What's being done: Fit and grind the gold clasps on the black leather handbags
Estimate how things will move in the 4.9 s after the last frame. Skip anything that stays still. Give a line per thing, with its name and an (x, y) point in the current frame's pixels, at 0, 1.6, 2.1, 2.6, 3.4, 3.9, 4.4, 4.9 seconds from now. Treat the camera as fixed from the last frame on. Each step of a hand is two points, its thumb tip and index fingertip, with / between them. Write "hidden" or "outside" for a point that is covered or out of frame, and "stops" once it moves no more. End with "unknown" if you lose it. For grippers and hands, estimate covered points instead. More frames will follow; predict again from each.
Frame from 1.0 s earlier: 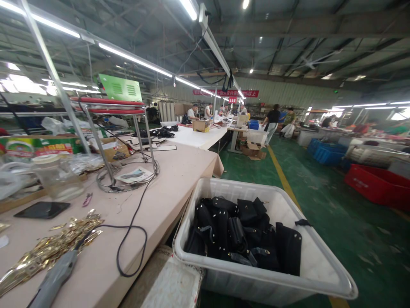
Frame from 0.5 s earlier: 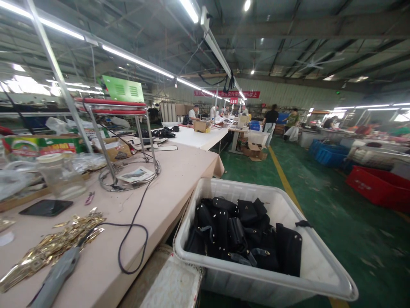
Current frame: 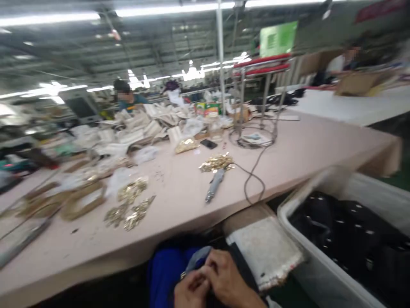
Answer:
black leather handbag: (221, 295) outside outside outside outside outside outside outside
gold clasp plate: hidden hidden (125, 226) (140, 245) (172, 284) (168, 284) stops
left hand: (211, 264)/(212, 265) (176, 288)/(175, 290) unknown
right hand: (202, 271)/(207, 277) (141, 246)/(144, 243) (122, 232)/(126, 225) (139, 241)/(146, 237) (173, 269)/(173, 273) (167, 274)/(166, 276) (163, 278)/(166, 280) (168, 279)/(168, 285)

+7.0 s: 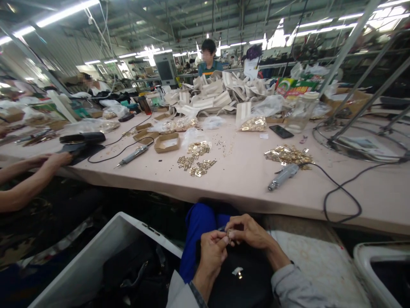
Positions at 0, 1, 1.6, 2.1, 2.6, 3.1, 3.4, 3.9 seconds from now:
black leather handbag: (243, 278) (247, 267) (235, 257) (241, 291) stops
left hand: (232, 235)/(230, 239) (229, 235)/(232, 230) (232, 232)/(234, 235) (230, 232)/(230, 230) (232, 237)/(232, 235) (231, 236)/(232, 239) stops
right hand: (228, 235)/(226, 235) (229, 225)/(226, 227) (228, 227)/(228, 228) (230, 232)/(230, 224) (232, 236)/(226, 227) (232, 236)/(227, 231) stops

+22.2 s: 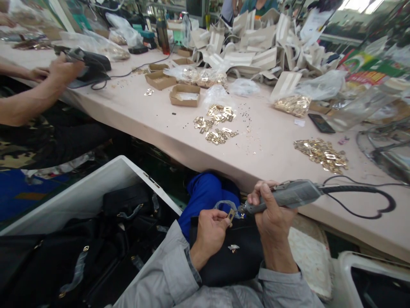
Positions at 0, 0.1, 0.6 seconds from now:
grey corded electric screwdriver: (285, 197) (284, 196) (267, 204)
right hand: (261, 186)/(266, 188) (260, 186)/(264, 188) (233, 205)/(241, 209)

